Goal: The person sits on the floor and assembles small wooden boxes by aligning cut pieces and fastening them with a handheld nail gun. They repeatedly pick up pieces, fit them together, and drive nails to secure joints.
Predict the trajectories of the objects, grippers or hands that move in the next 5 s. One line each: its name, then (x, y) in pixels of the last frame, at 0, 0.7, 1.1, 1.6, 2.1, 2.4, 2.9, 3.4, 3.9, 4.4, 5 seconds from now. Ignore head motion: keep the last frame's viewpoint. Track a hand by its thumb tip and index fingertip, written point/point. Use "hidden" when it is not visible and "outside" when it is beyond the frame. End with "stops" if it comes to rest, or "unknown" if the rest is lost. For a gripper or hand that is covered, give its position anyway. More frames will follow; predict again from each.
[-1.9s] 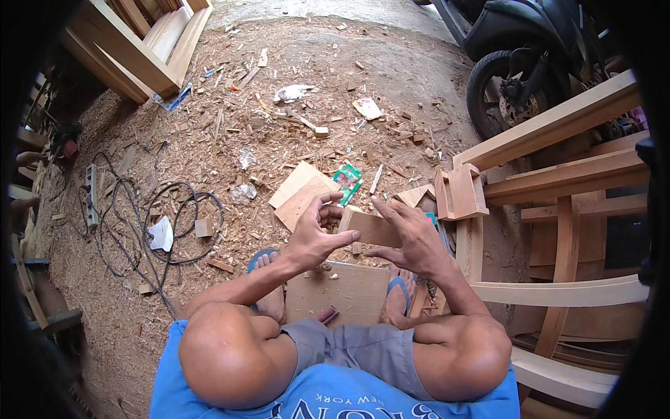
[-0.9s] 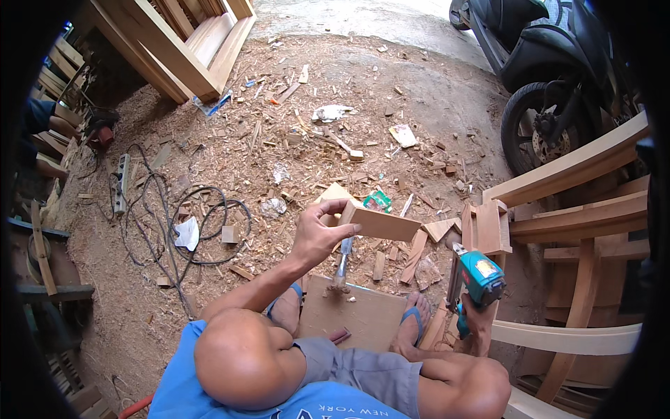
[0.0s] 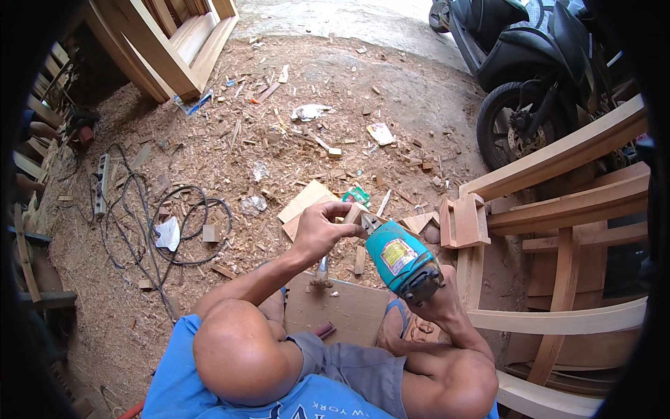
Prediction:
wooden slat with end block: (358, 215) (359, 201) (334, 188) (348, 186) (359, 187) (353, 192) (297, 187) (287, 201) (290, 187) (353, 110) (355, 109)
teal nail gun: (402, 260) (424, 267) (407, 271) (395, 263) (396, 264) (410, 267) stops
tapered wooden piece: hidden hidden hidden hidden hidden hidden (318, 226) (318, 226) (344, 221) (426, 149) (421, 155)
left hand: (359, 231)/(356, 209) (338, 209)/(332, 197) (333, 217)/(332, 211) (347, 226)/(347, 222) (353, 229)/(350, 221) (346, 228)/(340, 209) (286, 200)/(301, 195) (275, 196)/(285, 197) (275, 179)/(287, 172) (350, 112)/(348, 94) (371, 123)/(356, 99)
right hand: (397, 293)/(402, 276) (415, 295)/(420, 290) (406, 293)/(408, 291) (392, 286)/(395, 280) (397, 288)/(400, 286) (406, 288)/(409, 286) (412, 276)/(417, 269) (344, 244)/(347, 223) (339, 217)/(350, 213) (454, 149)/(443, 142) (442, 163)/(438, 148)

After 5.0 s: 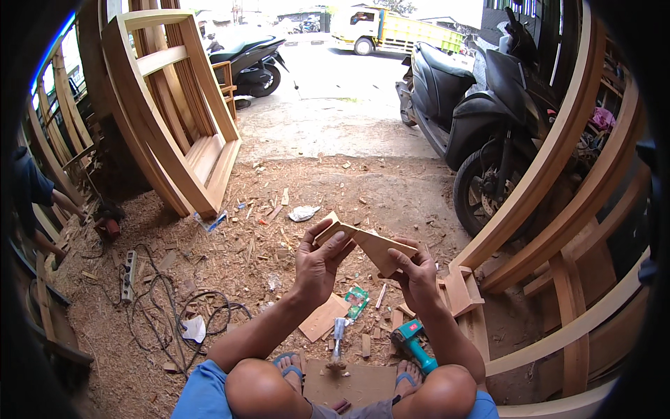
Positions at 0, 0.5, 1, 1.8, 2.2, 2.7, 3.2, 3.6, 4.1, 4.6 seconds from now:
wooden slat with end block: (329, 228) (332, 234) (332, 235) (340, 239) (325, 246) (305, 286) (277, 320) (283, 328) (281, 308) (281, 288)
tapered wooden piece: (381, 249) (382, 254) (381, 256) (384, 259) (374, 266) (344, 301) (360, 344) stops
pale square plywood panel: (298, 289) (298, 289) (298, 289) (298, 289) (298, 289) (298, 289) (298, 289) (298, 289) (302, 274) (351, 269)
reddish rectangular plywood panel: (325, 317) (325, 317) (325, 317) (325, 317) (325, 317) (325, 317) (325, 317) (325, 317) (320, 313) (337, 306)
left hand: (339, 236)/(330, 221) (342, 240)/(334, 225) (342, 244)/(334, 228) (350, 247)/(339, 228) (341, 252)/(328, 236) (311, 289)/(303, 279) (267, 322)/(269, 318) (277, 333)/(279, 332) (275, 318)/(283, 316) (279, 302)/(282, 294)
right hand: (394, 251)/(393, 241) (394, 255)/(393, 245) (395, 259)/(394, 249) (396, 260)/(396, 251) (383, 270)/(386, 258) (345, 308)/(354, 298) (363, 347)/(367, 338) (355, 326)/(359, 317) (332, 299)/(340, 303) (386, 271)/(386, 275)

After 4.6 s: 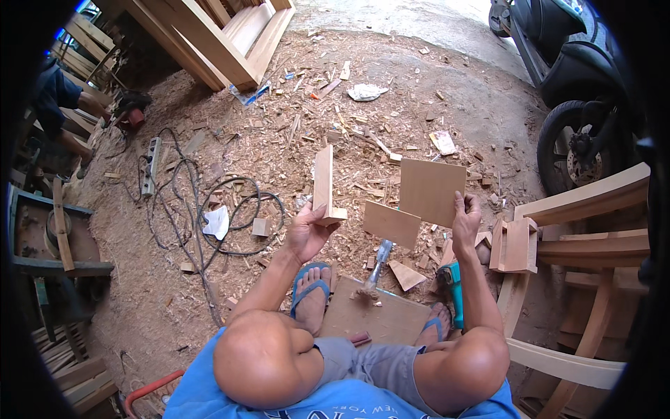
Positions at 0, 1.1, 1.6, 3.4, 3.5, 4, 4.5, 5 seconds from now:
wooden slat with end block: (326, 186) (322, 216) (345, 222) (386, 256) (387, 257) (397, 259) (341, 246) (297, 234)
pale square plywood panel: (431, 192) (404, 202) stops
notched tapered wooden piece: (484, 239) (470, 241) (473, 210) (463, 271) (463, 272) (456, 262) (458, 270) (325, 246)
left hand: (321, 206)/(325, 194) (321, 207)/(327, 208) (344, 199)/(353, 194) (402, 240)/(410, 213) (403, 244)/(411, 215) (403, 254)/(420, 222) (351, 197)/(371, 214) (324, 244)/(322, 223)
right hand: (458, 194)/(456, 198) (465, 231)/(478, 244) (463, 222)/(472, 214) (440, 267)/(438, 254) (438, 270)/(437, 254) (423, 271)/(436, 244) (444, 272)/(435, 240) (341, 258)/(332, 248)

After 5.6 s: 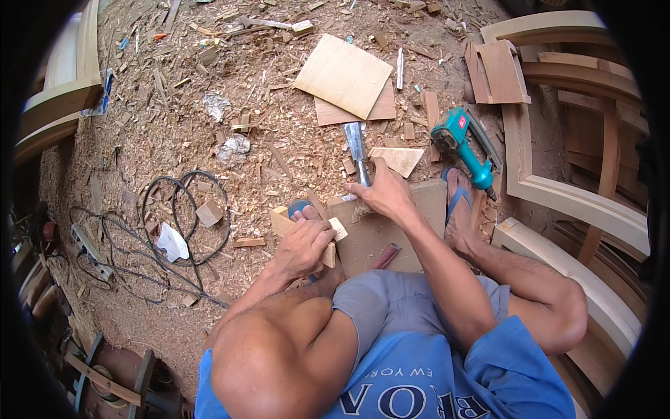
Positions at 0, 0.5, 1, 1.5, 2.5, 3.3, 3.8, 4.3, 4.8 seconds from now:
wooden slat with end block: (298, 237) (293, 222) (309, 184) (308, 170) (309, 162) (312, 182) (314, 172) (305, 166) (303, 170)
notched tapered wooden piece: (335, 230) (336, 226) (356, 209) (349, 205) (349, 203) (354, 180) (352, 217) (344, 210) (346, 208)
chisel with frayed wooden handle: (360, 166) (397, 262) (388, 268) (378, 271) (377, 237) (419, 270) (371, 273) (366, 259) (362, 247)
left hand: (323, 247)/(332, 231) (323, 236)/(335, 219) (338, 218)/(363, 204) (332, 208)/(349, 199) (332, 201)/(349, 191) (356, 190)/(336, 165) (343, 208)/(356, 202) (333, 204)/(346, 194) (335, 205)/(346, 198)
right hand: (355, 185)/(379, 158) (398, 274)/(397, 229) (393, 262)/(381, 244) (378, 251)/(361, 248) (371, 214)/(362, 219) (425, 260)/(396, 227) (368, 248)/(364, 247) (365, 229)/(354, 233) (355, 220)/(349, 228)

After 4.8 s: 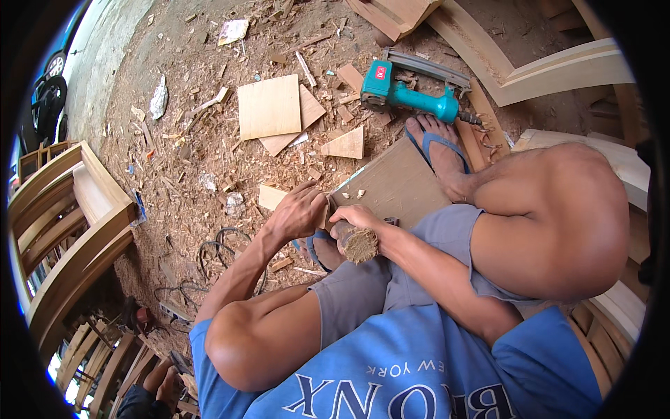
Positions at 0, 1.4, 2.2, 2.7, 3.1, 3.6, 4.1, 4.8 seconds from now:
wooden slat with end block: (273, 198) (205, 209) (38, 153) hidden hidden hidden hidden hidden
notched tapered wooden piece: (327, 209) (219, 186) hidden hidden hidden hidden hidden hidden
chisel with frayed wooden handle: (352, 237) (299, 153) (321, 165) stops
left hand: (317, 211)/(320, 202) (196, 187)/(185, 182) unknown
right hand: (333, 216)/(332, 226) (316, 163)/(312, 132) unknown

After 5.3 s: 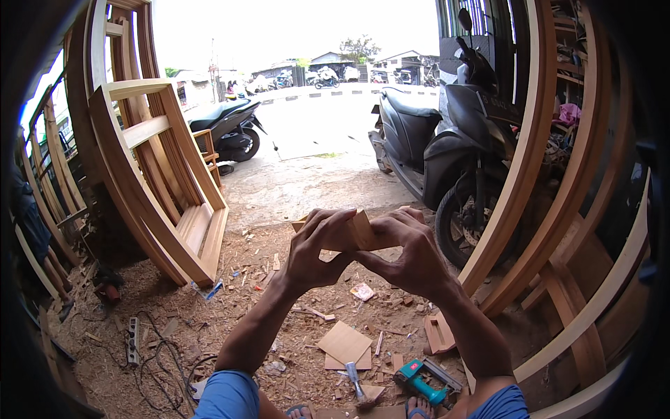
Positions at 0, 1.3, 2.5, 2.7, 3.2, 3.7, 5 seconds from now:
wooden slat with end block: (329, 233) (332, 234) (337, 300) (346, 316) (350, 366) (318, 382) (309, 360)
teal nail gun: (426, 380) (426, 380) (426, 380) (426, 380) (426, 380) (426, 380) (350, 378)
notched tapered wooden piece: (363, 230) (380, 214) (366, 259) (367, 281) (356, 331) (322, 351) (299, 326)
left hand: (356, 251)/(353, 210) (364, 242)/(354, 205) (366, 276)/(365, 254) (360, 295)/(361, 279) (348, 343)/(351, 333) (308, 362)/(311, 360) (300, 348)/(298, 341)
right hand: (358, 259)/(371, 229) (360, 240)/(370, 209) (365, 276)/(363, 251) (365, 296)/(367, 267) (355, 344)/(354, 322) (378, 364)/(387, 352) (348, 395)/(363, 387)

